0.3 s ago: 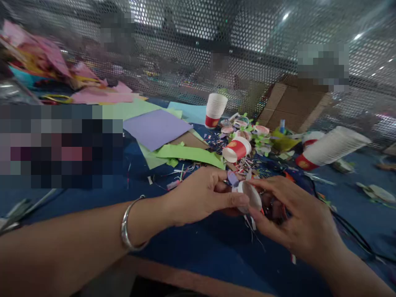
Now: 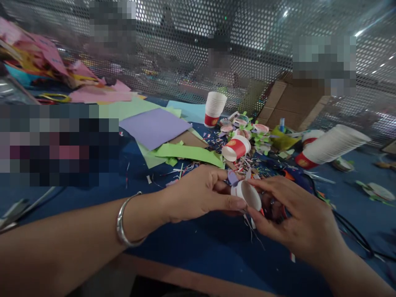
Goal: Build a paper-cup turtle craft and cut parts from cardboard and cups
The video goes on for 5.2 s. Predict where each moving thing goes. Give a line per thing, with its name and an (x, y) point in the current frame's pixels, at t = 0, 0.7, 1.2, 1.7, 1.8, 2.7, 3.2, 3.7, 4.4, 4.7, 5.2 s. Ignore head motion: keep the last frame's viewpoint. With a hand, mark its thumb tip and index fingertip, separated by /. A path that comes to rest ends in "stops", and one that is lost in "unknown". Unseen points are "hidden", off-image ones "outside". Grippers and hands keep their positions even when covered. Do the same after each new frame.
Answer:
white paper-cup turtle body with purple tabs: (247, 196) (243, 192) (243, 189) (239, 186) (238, 187) (242, 188) (240, 194) (241, 194) (243, 188) (242, 194) (245, 195)
left hand: (252, 207)/(255, 199) (239, 206)/(237, 179) (242, 201)/(239, 169) (239, 198)/(234, 167) (239, 201)/(234, 168) (246, 194)/(239, 165) (246, 200)/(241, 182) (246, 204)/(241, 179) (245, 187)/(238, 177) (240, 194)/(232, 184) (259, 189)/(244, 186)
right hand: (251, 203)/(248, 183) (243, 200)/(243, 181) (244, 200)/(244, 179) (242, 197)/(240, 177) (241, 196)/(239, 177) (241, 200)/(242, 177) (239, 209)/(240, 179) (248, 202)/(245, 185) (245, 206)/(253, 173) (245, 206)/(247, 177) (244, 209)/(250, 178)

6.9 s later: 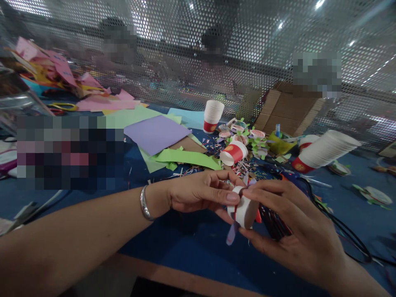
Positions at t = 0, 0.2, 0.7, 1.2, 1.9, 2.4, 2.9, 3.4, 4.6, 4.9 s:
white paper-cup turtle body with purple tabs: (243, 208) (242, 207) (242, 204) (244, 203) (244, 197) (246, 192) (246, 191) (248, 193) (242, 198) (240, 191)
left hand: (243, 201)/(246, 190) (243, 203)/(244, 190) (244, 200)/(242, 193) (252, 190)/(252, 202) (240, 208)/(251, 182) (260, 214)/(254, 185) (253, 211)/(253, 180) (254, 212)/(256, 178) (251, 217)/(251, 204) (248, 209)/(251, 197)
right hand: (248, 220)/(244, 195) (248, 218)/(242, 195) (242, 219)/(244, 187) (243, 214)/(243, 185) (245, 205)/(245, 189) (248, 201)/(247, 188) (251, 200)/(249, 191) (255, 200)/(251, 195) (248, 206)/(246, 197) (249, 202)/(246, 193)

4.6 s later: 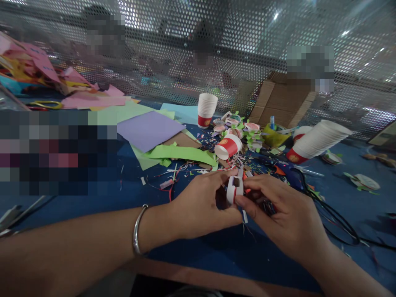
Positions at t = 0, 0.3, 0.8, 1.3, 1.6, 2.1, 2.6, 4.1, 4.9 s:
white paper-cup turtle body with purple tabs: (235, 191) (233, 184) (232, 185) (229, 184) (232, 181) (236, 183) (235, 184) (233, 189) (235, 182)
left hand: (244, 209)/(244, 196) (241, 201)/(244, 189) (241, 205)/(251, 197) (236, 199)/(238, 196) (233, 199)/(237, 194) (234, 198)/(242, 186) (239, 197)/(239, 176) (241, 205)/(239, 184) (232, 196)/(235, 186)
right hand: (240, 198)/(239, 189) (242, 194)/(239, 186) (241, 194)/(239, 187) (235, 192)/(236, 185) (231, 191)/(236, 185) (234, 190)/(240, 190) (235, 193)/(240, 195) (235, 193)/(237, 202) (236, 190)/(244, 187)

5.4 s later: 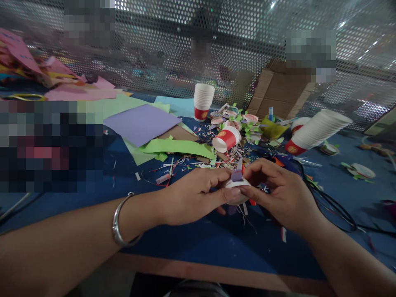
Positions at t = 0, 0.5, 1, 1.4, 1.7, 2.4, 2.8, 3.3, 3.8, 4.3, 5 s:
white paper-cup turtle body with purple tabs: (237, 188) (237, 203) (232, 184) (227, 169) (229, 171) (225, 173) (226, 172) (224, 158) (225, 165) (213, 194) (209, 195)
long bright green paper strip: (179, 147) (179, 147) (179, 147) (179, 147) (179, 147) (179, 147) (179, 147) (179, 147) (179, 147) (179, 147) (185, 140)
left hand: (246, 191)/(240, 201) (246, 206)/(241, 205) (243, 183)/(239, 183) (240, 169)/(236, 167) (241, 171)/(238, 170) (239, 176)/(235, 168) (239, 179)/(234, 166) (233, 166)/(229, 154) (232, 168)/(227, 156) (228, 190)/(218, 185) (175, 144)/(178, 144)
right hand: (236, 185)/(244, 183) (241, 183)/(241, 188) (247, 168)/(243, 173) (241, 175)/(243, 187) (242, 175)/(241, 186) (238, 184)/(241, 184) (237, 188)/(240, 181) (240, 179)/(239, 187) (238, 180)/(238, 187) (267, 156)/(267, 165) (257, 167)/(257, 170)

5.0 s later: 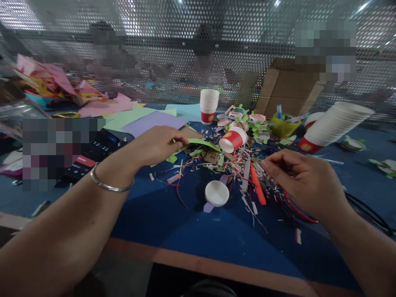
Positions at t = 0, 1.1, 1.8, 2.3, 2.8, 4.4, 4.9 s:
white paper-cup turtle body with purple tabs: (217, 194) (217, 194) (217, 194) (217, 194) (217, 194) (217, 193) (217, 209)
blue hot glue gun: (306, 164) (306, 164) (306, 164) (303, 169) (316, 157) (339, 127) (387, 116)
small green paper cutout: hidden hidden (192, 170) hidden hidden (243, 202) (243, 202)
left hand: (183, 146)/(186, 146) (178, 155)/(177, 154) (196, 165)/(190, 167) (182, 161)/(185, 163) (157, 142)/(162, 142) (218, 188)/(208, 181) (215, 199)/(213, 195)
right hand: (263, 164)/(264, 168) (258, 167)/(259, 173) (315, 139)/(316, 145) (295, 164)/(306, 170) (310, 155)/(311, 153) (343, 142)/(340, 140) (371, 123)/(365, 133)

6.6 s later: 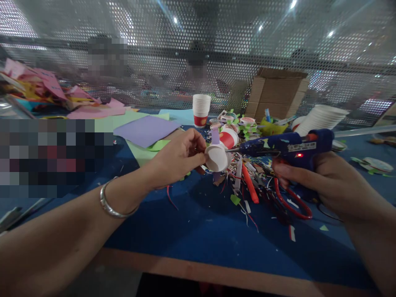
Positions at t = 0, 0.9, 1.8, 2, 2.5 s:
blue hot glue gun: (296, 148) (286, 156) (288, 155) (288, 155) (292, 153)
left hand: (211, 157)/(205, 148) (208, 162)/(211, 159) (208, 162)/(209, 159) (208, 161)/(208, 158) (211, 155)/(211, 152)
right hand: (275, 169)/(283, 184) (269, 177)/(268, 183) (271, 176)/(269, 180) (271, 175)/(271, 182) (272, 172)/(272, 178)

